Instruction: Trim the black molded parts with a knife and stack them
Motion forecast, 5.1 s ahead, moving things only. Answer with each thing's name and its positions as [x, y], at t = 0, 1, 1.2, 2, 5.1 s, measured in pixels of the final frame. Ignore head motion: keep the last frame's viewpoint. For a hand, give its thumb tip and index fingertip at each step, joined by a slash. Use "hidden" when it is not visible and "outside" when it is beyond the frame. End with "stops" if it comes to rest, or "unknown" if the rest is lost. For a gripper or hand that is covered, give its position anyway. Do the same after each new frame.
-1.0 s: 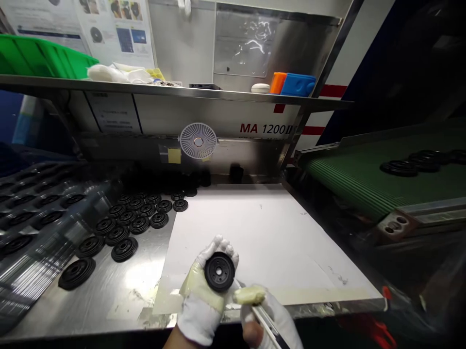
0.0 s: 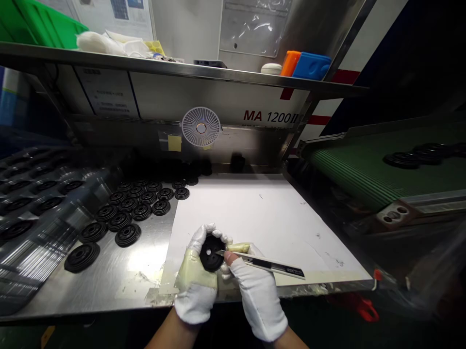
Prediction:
utility knife: [262, 264] [261, 264] [260, 263] [268, 258] [247, 232]
black molded disc: [211, 253] [210, 255] [210, 255] [222, 257] hidden
black molded disc: [402, 161] [402, 161] [402, 161] [402, 161] [210, 239]
left hand: [214, 235]/[212, 227] [214, 237]/[213, 229] [215, 239]/[215, 230] [222, 252]/[220, 241] [212, 223]/[212, 216]
right hand: [227, 249]/[226, 247] [226, 251]/[227, 249] [226, 250]/[224, 247] [242, 247]/[244, 258] [250, 233]/[249, 246]

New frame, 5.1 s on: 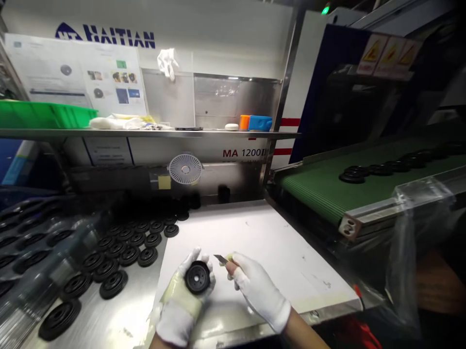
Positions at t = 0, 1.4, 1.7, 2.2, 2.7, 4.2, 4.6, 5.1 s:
utility knife: [226, 263] [211, 290] hidden hidden hidden hidden hidden hidden
black molded disc: [197, 277] [195, 289] [189, 301] outside [187, 293] [197, 281] [199, 284] [201, 288]
left hand: [196, 259]/[197, 252] [193, 266]/[194, 260] [187, 275]/[186, 266] [182, 319]/[182, 307] [185, 271]/[186, 255] [196, 260]/[194, 254] [196, 260]/[197, 256] [200, 264]/[200, 257]
right hand: [228, 263]/[229, 277] [215, 295]/[215, 306] [205, 320]/[204, 333] outside [202, 310]/[201, 319] [209, 300]/[207, 311] [213, 302]/[211, 309] [216, 299]/[215, 305]

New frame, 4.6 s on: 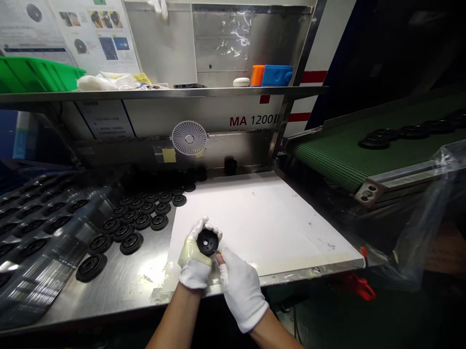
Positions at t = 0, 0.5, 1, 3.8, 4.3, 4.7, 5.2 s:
utility knife: hidden hidden hidden [356, 129] [358, 133] [243, 216] [231, 256]
black molded disc: [208, 242] [210, 246] [210, 243] hidden [155, 236] stops
black molded disc: [374, 143] [374, 143] [374, 143] hidden hidden [240, 231] [206, 254]
right hand: [221, 256]/[219, 262] [224, 254]/[223, 259] [225, 255]/[223, 261] [356, 135]/[362, 134] [363, 138]/[365, 143] [248, 222]/[239, 222] [236, 256]/[233, 264]

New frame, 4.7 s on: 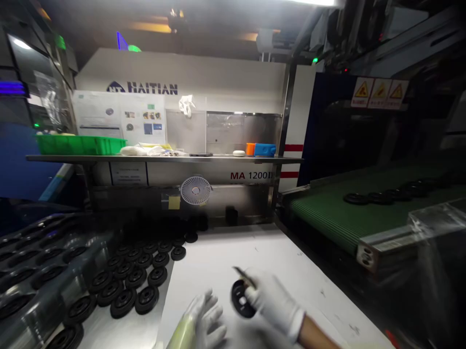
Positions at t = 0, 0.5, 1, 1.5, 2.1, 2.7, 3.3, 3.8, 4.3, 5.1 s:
utility knife: [246, 278] [234, 336] [224, 343] [225, 340] hidden hidden hidden hidden hidden hidden
black molded disc: [243, 299] [206, 329] [211, 334] [213, 329] stops
right hand: [252, 286]/[242, 287] [240, 336]/[236, 348] [229, 345]/outside [229, 346]/outside [231, 343]/outside [231, 344]/outside [230, 348]/outside outside [231, 348]/outside outside

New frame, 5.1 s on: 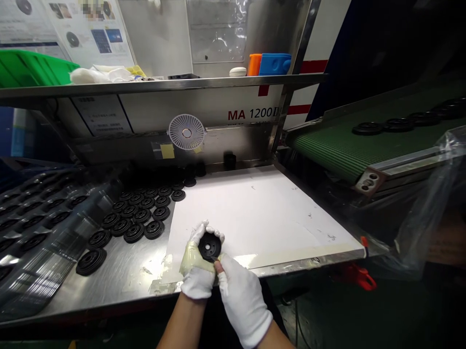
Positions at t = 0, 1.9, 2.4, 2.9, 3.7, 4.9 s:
utility knife: hidden hidden hidden [267, 267] [270, 272] [287, 276]
black molded disc: [210, 246] [213, 255] [219, 271] [222, 292] [221, 297] [220, 288]
left hand: [207, 229]/[206, 223] [206, 236]/[212, 228] [210, 250]/[221, 240] [215, 256]/[237, 267] [216, 260]/[244, 304] [226, 282]/[227, 266]

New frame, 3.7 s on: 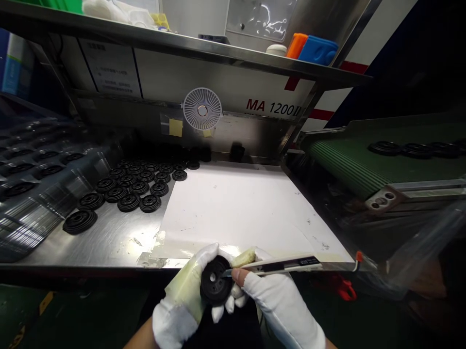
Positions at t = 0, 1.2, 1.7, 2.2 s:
utility knife: [273, 267] [293, 274] [283, 282] [285, 286]
black molded disc: [216, 280] [216, 272] [222, 273] [224, 274]
left hand: [215, 244]/[240, 292] [223, 267]/[226, 252] [222, 273]/[221, 261] [221, 273]/[222, 262]
right hand: [233, 266]/[236, 295] [254, 259]/[258, 263] [244, 265]/[246, 271] [246, 271]/[247, 276]

